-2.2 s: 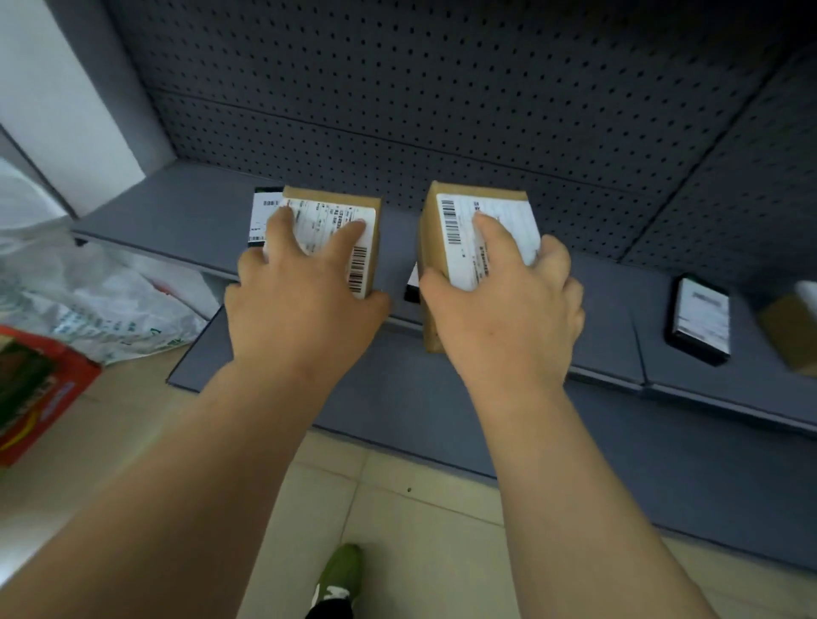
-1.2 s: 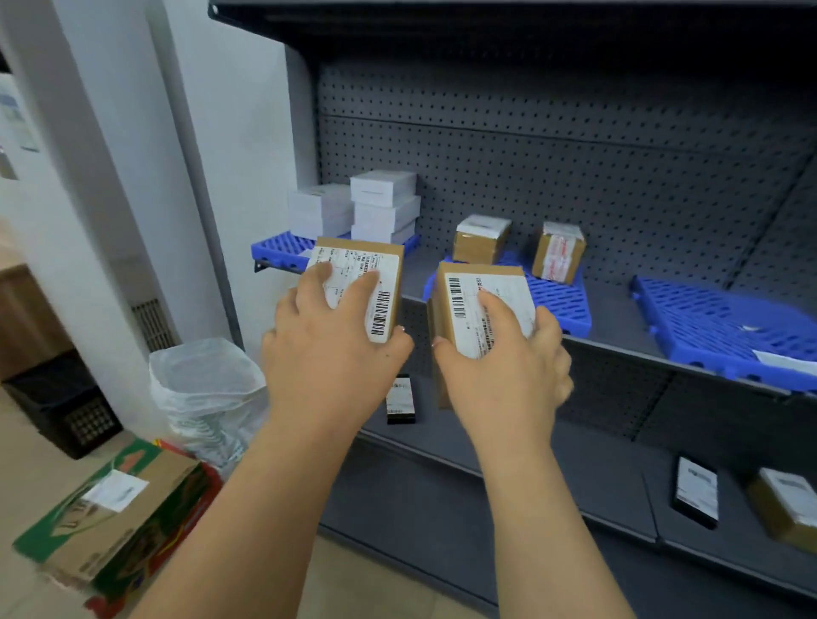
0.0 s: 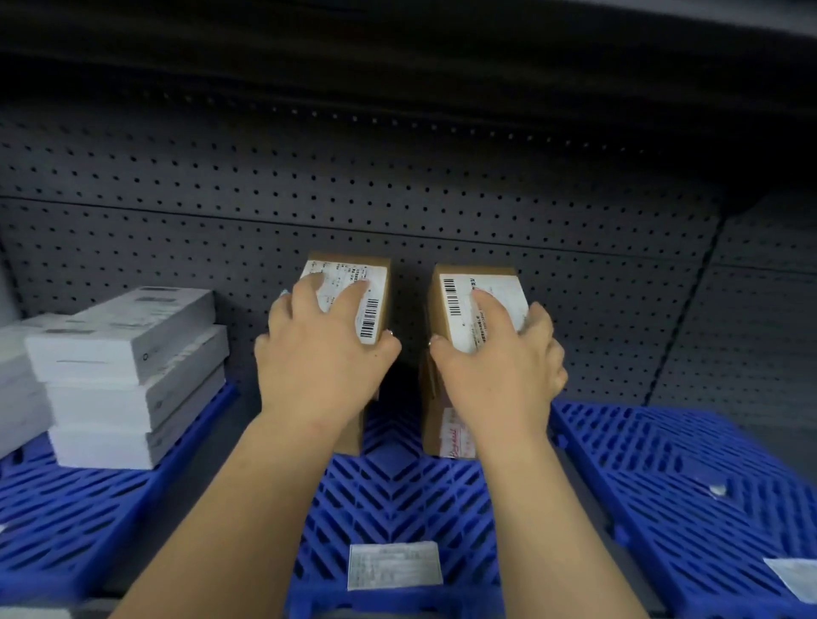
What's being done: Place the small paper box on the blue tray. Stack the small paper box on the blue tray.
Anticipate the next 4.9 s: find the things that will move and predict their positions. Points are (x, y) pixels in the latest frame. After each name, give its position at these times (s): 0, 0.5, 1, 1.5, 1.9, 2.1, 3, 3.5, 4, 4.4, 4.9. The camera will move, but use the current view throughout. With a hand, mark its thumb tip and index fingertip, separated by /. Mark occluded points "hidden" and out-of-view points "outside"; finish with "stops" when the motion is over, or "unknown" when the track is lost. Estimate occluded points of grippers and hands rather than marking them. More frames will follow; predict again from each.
brown cardboard box with shipping label: (345, 309) (355, 318) (347, 336) (356, 351) (364, 364) stops
brown cardboard box with wraparound label: (476, 319) (464, 329) (457, 343) stops
left hand: (387, 332)/(356, 275) (390, 323)/(368, 293) (385, 330)/(358, 310) (403, 330)/(386, 297) (602, 473)/(584, 412) outside/(786, 581) unknown
right hand: (437, 331)/(480, 284) (430, 324)/(464, 292) (435, 313)/(457, 304) (456, 324)/(473, 301) (701, 505)/(734, 464) outside unknown

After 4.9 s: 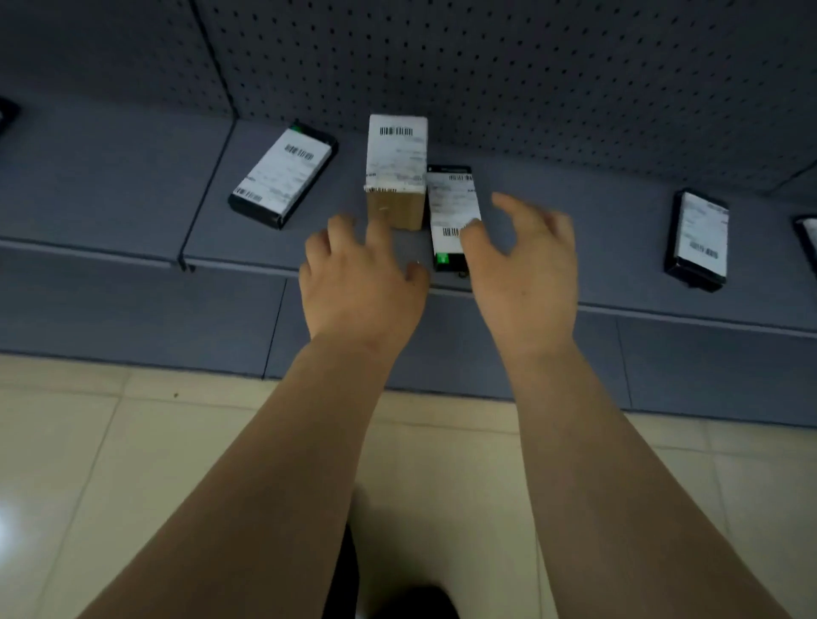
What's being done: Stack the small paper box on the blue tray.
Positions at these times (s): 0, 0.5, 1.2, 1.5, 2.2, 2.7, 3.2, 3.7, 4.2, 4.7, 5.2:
small brown box with white label top: (396, 170) (396, 170) (379, 167) (320, 226) hidden hidden hidden hidden hidden hidden hidden
left hand: (413, 257)/(376, 206) (433, 210)/(380, 156) (417, 198)/(364, 147) (373, 274)/(293, 211) unknown
right hand: (473, 218)/(497, 188) (453, 185)/(475, 161) (440, 178)/(463, 150) (413, 239)/(435, 190) unknown

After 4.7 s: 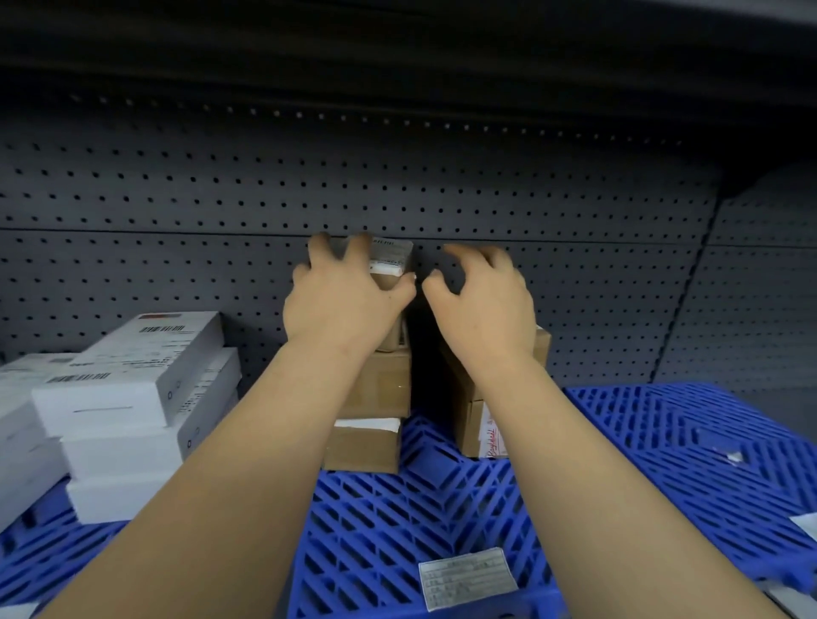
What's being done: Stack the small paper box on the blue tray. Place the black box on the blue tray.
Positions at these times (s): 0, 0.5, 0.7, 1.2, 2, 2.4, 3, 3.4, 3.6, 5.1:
left hand: (412, 271)/(364, 231) (421, 289)/(386, 238) (438, 338)/(406, 284) outside unknown
right hand: (436, 269)/(446, 246) (492, 305)/(505, 269) (538, 351)/(544, 305) outside unknown

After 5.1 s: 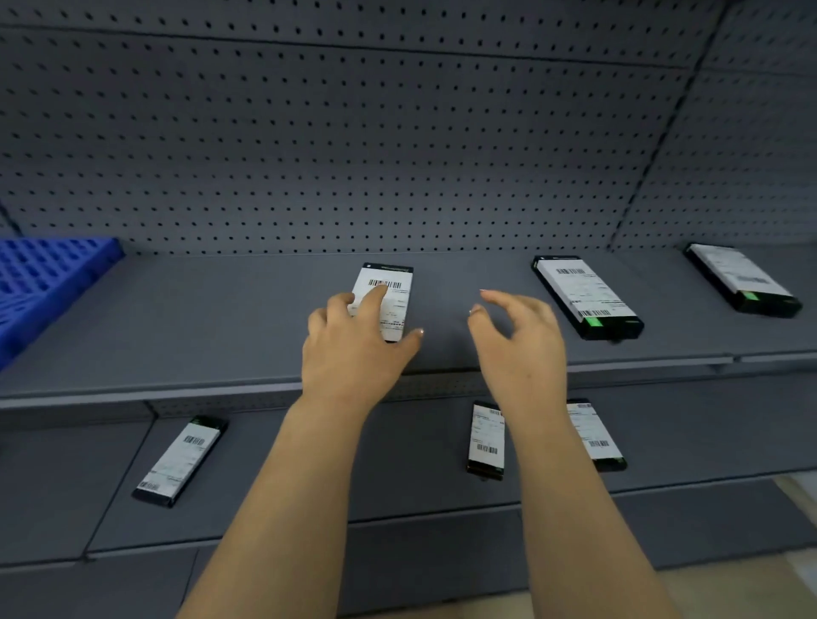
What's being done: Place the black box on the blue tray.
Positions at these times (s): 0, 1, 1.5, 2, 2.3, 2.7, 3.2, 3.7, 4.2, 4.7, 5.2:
flat black box with white label: (380, 303) (487, 262) (449, 290) outside hidden hidden hidden outside outside outside outside
flat black box with white label: (586, 296) (587, 280) (549, 269) (230, 380) hidden hidden outside outside outside outside outside
left hand: (417, 325)/(378, 279) (522, 283)/(489, 250) (496, 310)/(452, 280) (126, 579)/outside unknown
right hand: (477, 304)/(478, 286) (566, 307)/(580, 282) (533, 300)/(535, 265) (217, 476)/(219, 375) unknown

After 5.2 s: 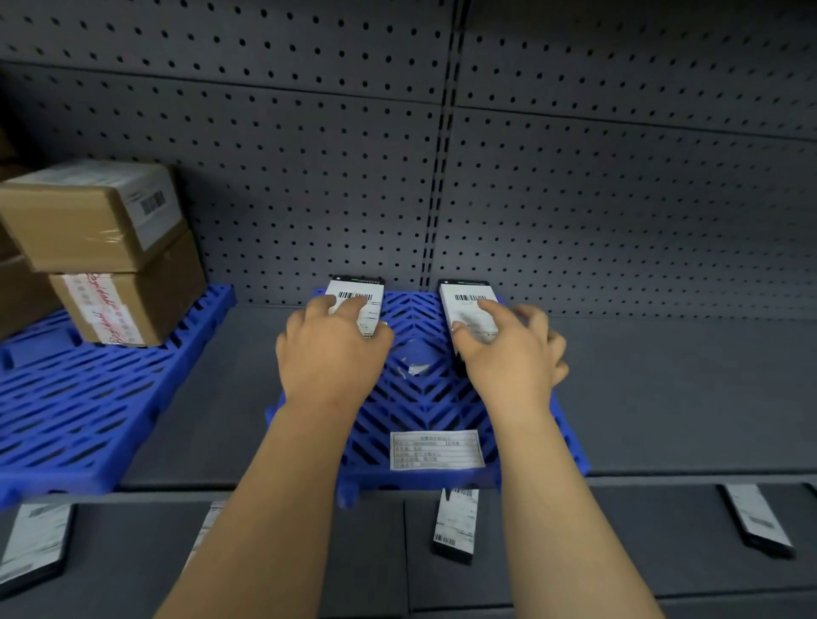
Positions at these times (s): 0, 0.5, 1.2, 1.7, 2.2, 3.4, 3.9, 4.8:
left hand: (378, 319)/(355, 289) (458, 390)/(441, 348) outside unknown
right hand: (460, 321)/(483, 298) (552, 377)/(568, 349) outside unknown

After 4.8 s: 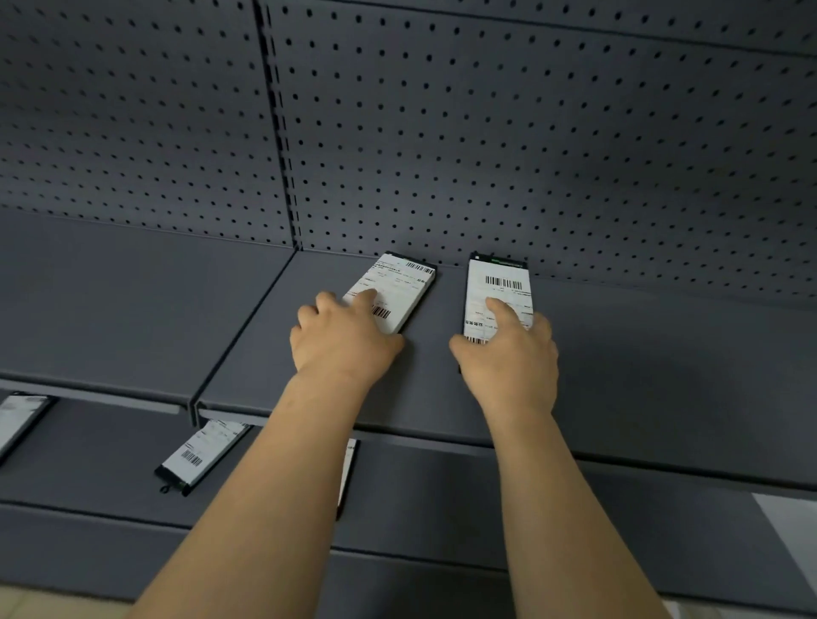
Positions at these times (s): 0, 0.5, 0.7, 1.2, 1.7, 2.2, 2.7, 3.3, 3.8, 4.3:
flat black box with white label: (386, 297) (296, 291) (131, 363) hidden hidden hidden hidden outside outside outside
flat black box with white label: (497, 304) (428, 302) (312, 359) hidden hidden hidden hidden outside outside outside
left hand: (398, 330)/(368, 286) (323, 337)/(281, 288) (186, 422)/(119, 367) unknown
right hand: (462, 334)/(494, 295) (391, 346)/(427, 291) (269, 423)/(308, 340) unknown

